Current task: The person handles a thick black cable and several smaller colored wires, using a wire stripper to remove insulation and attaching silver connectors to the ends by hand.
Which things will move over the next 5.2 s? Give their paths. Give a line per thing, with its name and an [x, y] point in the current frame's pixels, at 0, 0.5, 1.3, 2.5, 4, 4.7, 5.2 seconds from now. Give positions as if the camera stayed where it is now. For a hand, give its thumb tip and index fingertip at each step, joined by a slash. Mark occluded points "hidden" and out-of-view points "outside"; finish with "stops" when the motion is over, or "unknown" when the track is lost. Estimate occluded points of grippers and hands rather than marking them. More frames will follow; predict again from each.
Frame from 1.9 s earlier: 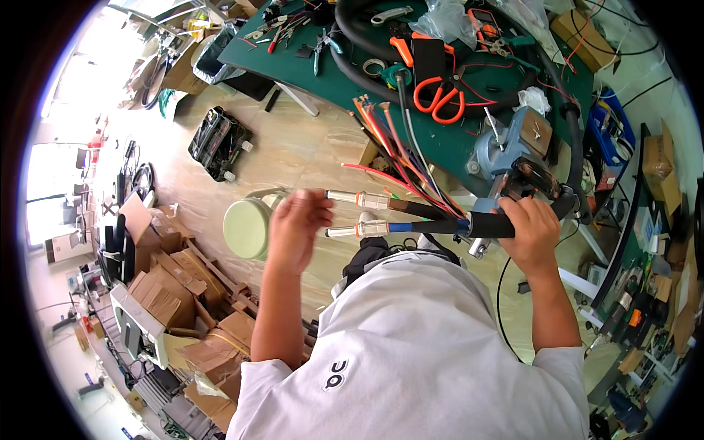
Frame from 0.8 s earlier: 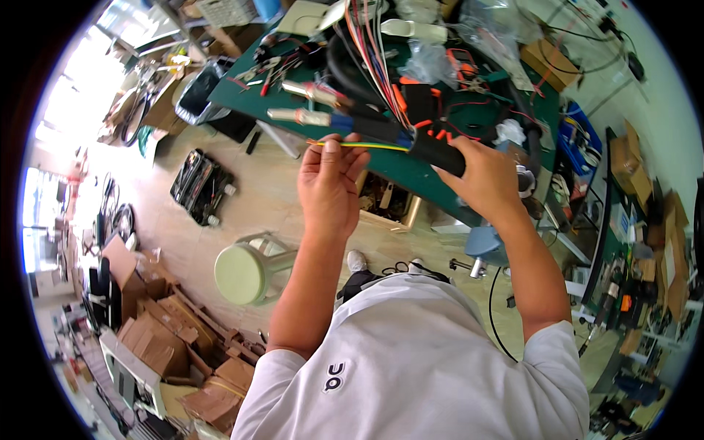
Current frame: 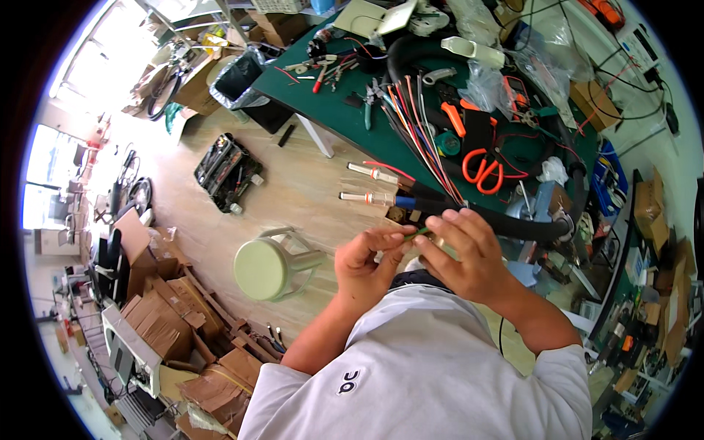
thick black cable with colored wire ends: [500, 224] [485, 205] [454, 167] [434, 180] stops
small silver pin connector: [306, 77] [306, 77] [306, 77] [306, 77] [356, 129] [361, 132] [361, 133]
left hand: [405, 246]/[396, 244] [395, 234]/[398, 223] [383, 153]/[380, 145] [303, 86]/[301, 85] [360, 144]/[362, 142] stops
right hand: [433, 253]/[426, 240] [418, 221]/[419, 215] [397, 157]/[402, 145] [402, 167]/[405, 161] [385, 162]/[390, 149] [380, 162]/[383, 149] [378, 164]/[380, 152]

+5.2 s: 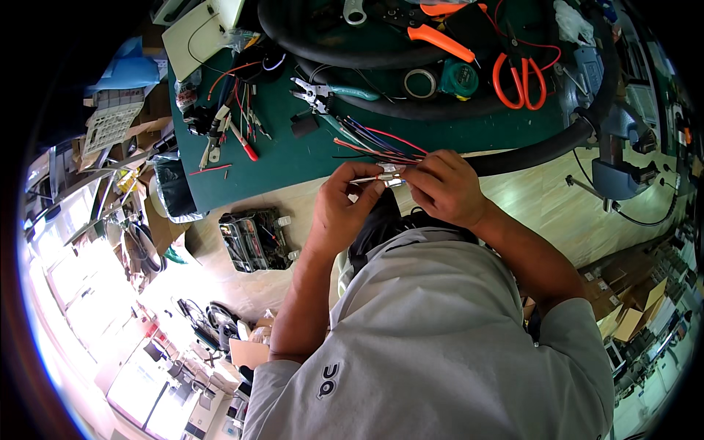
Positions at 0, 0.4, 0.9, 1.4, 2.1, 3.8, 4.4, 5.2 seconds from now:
thick black cable with colored wire ends: [493, 164] [494, 164] [489, 166] [497, 168] [528, 132] [390, 153] stops
small silver pin connector: [367, 178] [372, 179] [374, 174] [400, 178] [328, 191] [282, 188] [286, 184] [294, 182]
left hand: [379, 185]/[375, 171] [385, 186]/[382, 173] [390, 176]/[394, 167] [413, 181]/[419, 174] [349, 190]/[355, 183] [287, 183]/[304, 175] [289, 178]/[308, 169] [304, 177]/[317, 168]
right hand: [414, 183]/[407, 174] [413, 183]/[411, 175] [413, 182]/[413, 174] [433, 176]/[433, 168] [381, 130]/[383, 126] [334, 171]/[327, 165] stops

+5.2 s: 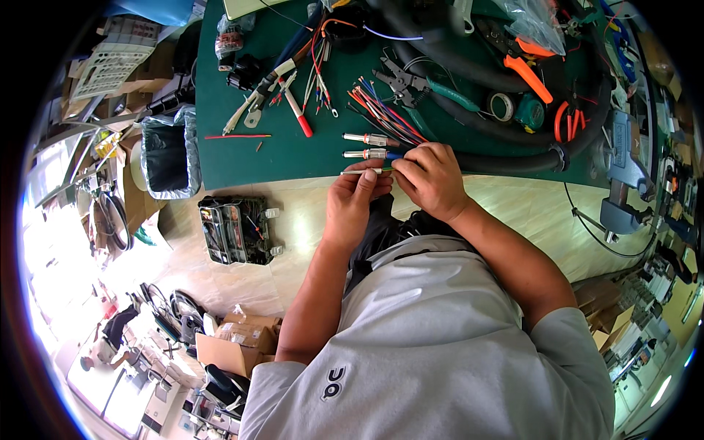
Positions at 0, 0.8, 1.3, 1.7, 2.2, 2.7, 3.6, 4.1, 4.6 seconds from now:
thick black cable with colored wire ends: [482, 163] [466, 167] [479, 167] stops
small silver pin connector: [363, 172] [367, 171] [370, 167] [316, 187] [430, 342] [508, 306] [338, 235] [290, 180] [312, 148]
thin black wire: [280, 13] [280, 13] [280, 13] outside [482, 242] [521, 282] [383, 311] [333, 262] [394, 97]
wire stripper with teal handles: [411, 88] [411, 88] [411, 88] [411, 88] [411, 88] [411, 88] [411, 88] [411, 88] [638, 120]
left hand: [370, 168]/[381, 162] [379, 168]/[388, 162] [381, 165]/[392, 159] [322, 182]/[338, 175] [418, 289]/[497, 258] [501, 297]/[526, 284] [382, 202]/[376, 191] [333, 149]/[338, 141] [370, 114]/[380, 113]
right hand: [399, 172]/[398, 163] [444, 47]/[440, 39] [299, 24]/[313, 14] outside [488, 294]/[506, 289] [568, 283]/[568, 278] [566, 107]/[572, 96] [435, 111]/[443, 94] [603, 161]/[606, 111]

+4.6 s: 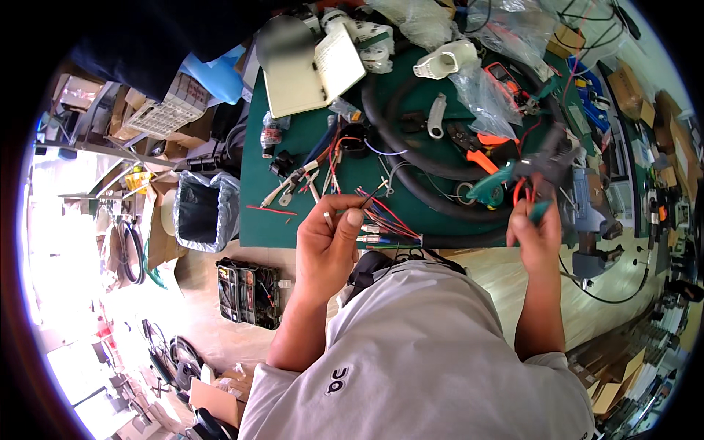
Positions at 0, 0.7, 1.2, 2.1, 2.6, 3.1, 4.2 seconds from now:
small silver pin connector: [329, 221] [477, 185] [501, 212] [483, 216] [484, 211] [475, 223] [438, 187]
thin black wire: [368, 198] [489, 177] [478, 286] [466, 275] [458, 293] [464, 311] [418, 318]
wire stripper with teal handles: [533, 176] [556, 206] [535, 225] [520, 231] [507, 229] [501, 237] [484, 243]
left hand: [355, 206]/[363, 206] [497, 189]/[495, 195] [531, 217]/[520, 213] [509, 220]/[503, 213] [502, 218]/[489, 220] [503, 230]/[480, 236] [463, 196]/[451, 213]
right hand: [517, 215]/[522, 178] [547, 258]/[534, 176] [529, 254]/[542, 203] [515, 253]/[532, 204] [507, 255]/[520, 209] [504, 267]/[510, 217] [478, 274]/[488, 212]

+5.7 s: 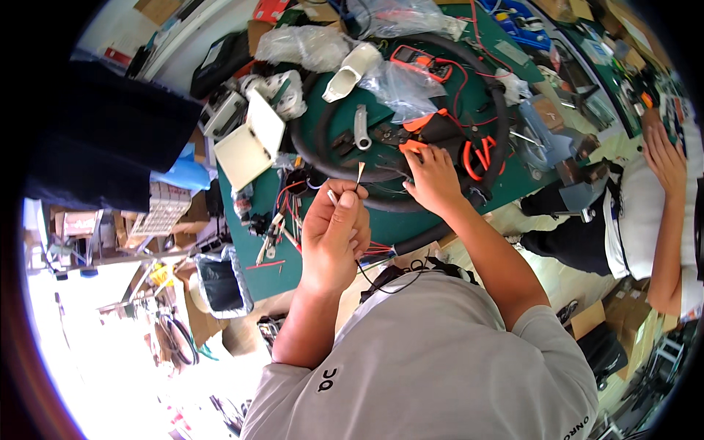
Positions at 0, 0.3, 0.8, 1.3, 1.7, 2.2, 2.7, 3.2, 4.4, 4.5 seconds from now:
small silver pin connector: [333, 198] [339, 214] [369, 230] [372, 251] [311, 247] [298, 262] [292, 267] [325, 297] [357, 281] [357, 282]
thin black wire: [380, 289] [364, 201] [389, 216] [391, 232] [353, 233] [334, 261] [346, 262] [363, 274] [413, 257] [415, 257]
left hand: [347, 191]/[361, 193] [355, 206]/[363, 211] [383, 224]/[387, 230] [383, 241]/[391, 247] [321, 240]/[340, 235] [319, 255]/[323, 260] [268, 256]/[289, 241] [312, 289]/[329, 290] [348, 277]/[359, 273] [349, 278]/[359, 273]
right hand: [409, 178]/[410, 149] [380, 200]/[372, 183] [414, 205]/[400, 202] [393, 239]/[380, 238] [363, 239]/[357, 235] [337, 263]/[342, 259] [345, 263]/[351, 261] [367, 275]/[370, 273] [379, 279]/[381, 275] [380, 279]/[381, 274]

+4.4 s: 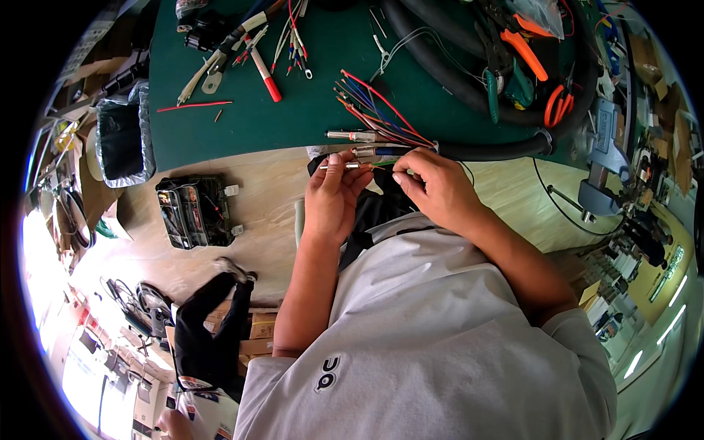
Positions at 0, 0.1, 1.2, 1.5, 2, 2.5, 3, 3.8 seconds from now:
thin black wire: [470, 172] [469, 172] [473, 173] [472, 173] [472, 172] [470, 173] [485, 174] [460, 165]
left hand: [333, 155]/[351, 153] [333, 156]/[351, 154] [338, 158]/[353, 156] [340, 157]/[354, 157] [339, 156]/[354, 156] [341, 157]/[354, 157] [349, 159]/[357, 157] [349, 156]/[359, 153]
right hand: [398, 178]/[403, 173] [398, 178]/[403, 171] [396, 175]/[400, 171] [391, 177]/[397, 172] [391, 174]/[393, 168] [387, 173]/[390, 168] stops

